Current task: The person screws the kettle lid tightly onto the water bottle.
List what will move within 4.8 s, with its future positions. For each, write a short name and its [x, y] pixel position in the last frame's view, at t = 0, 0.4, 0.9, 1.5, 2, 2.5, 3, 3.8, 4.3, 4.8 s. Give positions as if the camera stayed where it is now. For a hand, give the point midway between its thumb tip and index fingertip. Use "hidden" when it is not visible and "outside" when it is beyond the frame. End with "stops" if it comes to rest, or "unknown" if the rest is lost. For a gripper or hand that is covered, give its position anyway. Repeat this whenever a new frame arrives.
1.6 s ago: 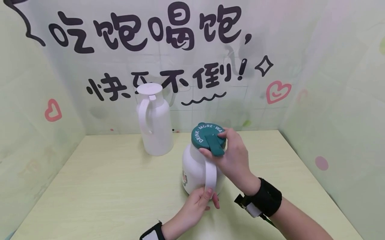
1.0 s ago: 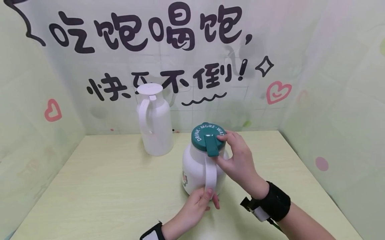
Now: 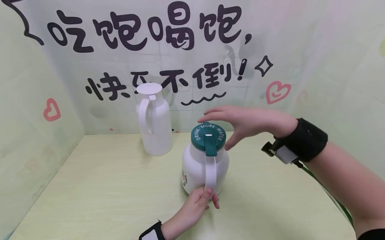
right hand: [207, 136] [201, 137] [198, 142] [197, 142] [194, 140] [195, 141] [196, 140] [194, 138] [194, 136] [199, 133]

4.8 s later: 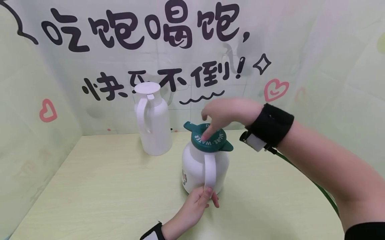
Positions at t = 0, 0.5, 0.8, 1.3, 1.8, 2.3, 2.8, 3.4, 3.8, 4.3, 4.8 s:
right hand: [199, 132] [197, 141] [198, 142] [197, 141] [195, 139] [194, 138] [194, 138] [196, 137] [196, 137] [202, 138] [201, 141]

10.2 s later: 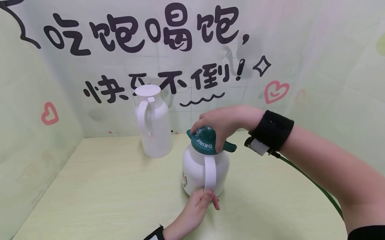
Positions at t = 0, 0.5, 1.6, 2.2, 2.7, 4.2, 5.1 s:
right hand: [199, 143] [197, 142] [195, 139] [195, 140] [196, 141] [196, 140] [209, 123]

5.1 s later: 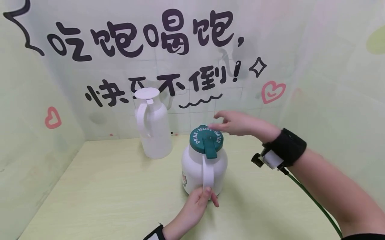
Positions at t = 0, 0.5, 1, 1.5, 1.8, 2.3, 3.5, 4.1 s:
green kettle lid with white lettering: [206, 139] [206, 139] [206, 139] [206, 140] [203, 137] [198, 117] [191, 101] [191, 103]
round white kettle with cartoon print: [205, 169] [205, 169] [205, 169] [205, 168] [203, 167] [198, 145] [192, 126] [191, 127]
left hand: [208, 195] [207, 189] [206, 186] [208, 185] [206, 183] [197, 158] [188, 130] [189, 132]
right hand: [206, 123] [223, 146] [216, 165] [214, 166] [213, 164] [207, 144] [198, 124] [198, 125]

